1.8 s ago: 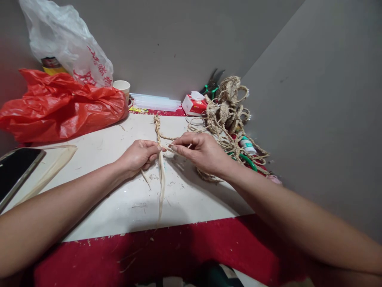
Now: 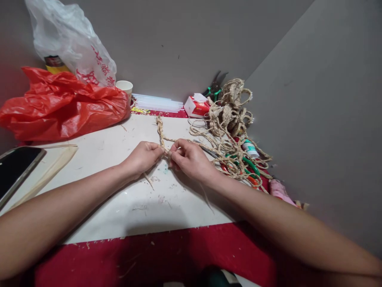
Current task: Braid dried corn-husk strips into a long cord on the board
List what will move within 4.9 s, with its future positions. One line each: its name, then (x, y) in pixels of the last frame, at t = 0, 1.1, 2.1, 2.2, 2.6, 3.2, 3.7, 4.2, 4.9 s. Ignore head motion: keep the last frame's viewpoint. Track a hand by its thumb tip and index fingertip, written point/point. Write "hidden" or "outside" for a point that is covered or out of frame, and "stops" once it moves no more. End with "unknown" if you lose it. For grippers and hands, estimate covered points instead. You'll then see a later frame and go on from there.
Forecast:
thin corn-husk strip: (59, 146) (59, 146) (59, 146) (59, 146) (59, 146) (59, 146) (59, 146) (79, 153) (115, 165)
left hand: (165, 151)/(160, 160) (167, 150)/(159, 159) (168, 154)/(163, 161) (167, 153)/(163, 161) (165, 153)/(164, 159) (154, 154)/(153, 162) (158, 162)/(158, 163) (117, 148)/(113, 155) (128, 139)/(122, 139)
right hand: (171, 153)/(172, 157) (168, 152)/(167, 155) (162, 168)/(164, 172) (163, 166)/(170, 174) (159, 150)/(169, 162) (161, 151)/(164, 158) (158, 152)/(173, 159) (160, 151)/(164, 156) (157, 150)/(160, 156)

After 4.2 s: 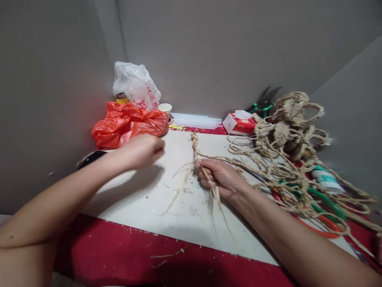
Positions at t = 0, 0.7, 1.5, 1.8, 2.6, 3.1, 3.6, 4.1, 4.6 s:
thin corn-husk strip: (134, 156) (160, 168) (199, 191) (211, 193) hidden hidden hidden hidden hidden
left hand: (161, 156)/(158, 161) (170, 150)/(165, 149) (198, 168)/(195, 172) (195, 159)/(196, 154) (197, 161)/(195, 166) (198, 162)/(194, 166) (195, 164)/(194, 169) (199, 167)/(190, 171) (200, 163)/(195, 167)
right hand: (196, 163)/(199, 168) (193, 162)/(196, 168) (195, 161)/(204, 170) (195, 161)/(202, 166) (197, 159)/(197, 167) (199, 163)/(200, 170) (205, 165)/(208, 175) (194, 177)/(195, 185) (199, 156)/(202, 166)

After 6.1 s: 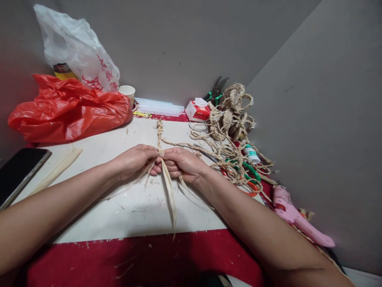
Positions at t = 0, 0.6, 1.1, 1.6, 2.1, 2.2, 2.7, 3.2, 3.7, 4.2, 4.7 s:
left hand: (159, 153)/(161, 161) (160, 159)/(158, 167) (159, 161)/(157, 168) (163, 159)/(162, 167) (163, 160)/(160, 169) (162, 161)/(161, 169) (155, 161)/(150, 170) (158, 189)/(157, 192) (158, 157)/(158, 164) (161, 161)/(159, 169) (158, 161)/(153, 169)
right hand: (158, 157)/(162, 162) (162, 161)/(164, 170) (164, 164)/(164, 174) (154, 198)/(163, 208) (153, 154)/(158, 166) (153, 157)/(161, 167) (157, 159)/(164, 165) (156, 162)/(163, 165) (156, 159)/(160, 164) (159, 163)/(162, 170) (159, 170)/(163, 179)

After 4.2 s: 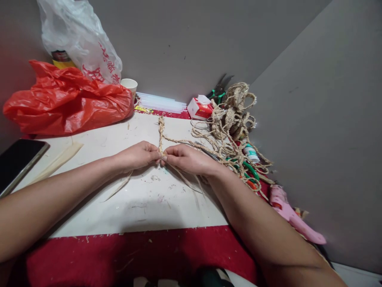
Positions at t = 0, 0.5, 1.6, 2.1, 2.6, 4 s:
braided corn-husk cord: (161, 140) (159, 142) (154, 147) (153, 138) (151, 130) (159, 140)
wide corn-husk strip: (58, 163) (58, 163) (58, 163) (58, 163) (54, 171) (154, 213)
left hand: (163, 157)/(161, 165) (161, 157)/(155, 165) (161, 164)/(156, 169) unknown
right hand: (162, 159)/(164, 166) (161, 166)/(165, 176) unknown

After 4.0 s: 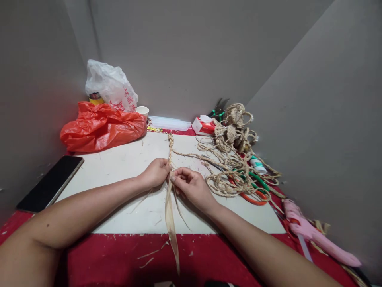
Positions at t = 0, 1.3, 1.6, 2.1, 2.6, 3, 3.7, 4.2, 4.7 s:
braided corn-husk cord: (171, 154) (169, 150) (169, 149) (170, 152) (168, 150) (168, 152) (168, 174) (169, 153) (172, 152)
wide corn-husk strip: (170, 217) (170, 208) (165, 205) (161, 208) (189, 171) outside (169, 167) (131, 167) (131, 167)
right hand: (170, 176)/(174, 180) (170, 181)/(175, 183) (168, 179)/(171, 184) (168, 181)/(172, 185) (193, 161)/(193, 167) (375, 129)/outside (154, 165)/(162, 172) (184, 155)/(181, 155) (182, 163)/(184, 166)

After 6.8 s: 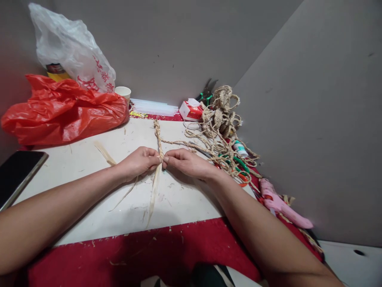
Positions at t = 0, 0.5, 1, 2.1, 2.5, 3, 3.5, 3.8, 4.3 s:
left hand: (165, 161)/(162, 166) (156, 162)/(155, 168) (159, 169)/(163, 163) (161, 161)/(159, 168) (158, 160)/(155, 167) (160, 162)/(157, 168) (163, 161)/(156, 167) (164, 157)/(161, 165) (163, 159)/(164, 169)
right hand: (165, 160)/(165, 169) (163, 162)/(167, 170) (159, 159)/(170, 169) (162, 164)/(164, 171) (167, 162)/(168, 168) (161, 163)/(167, 176) (159, 172)/(159, 175) (173, 149)/(176, 159) (161, 157)/(169, 170)

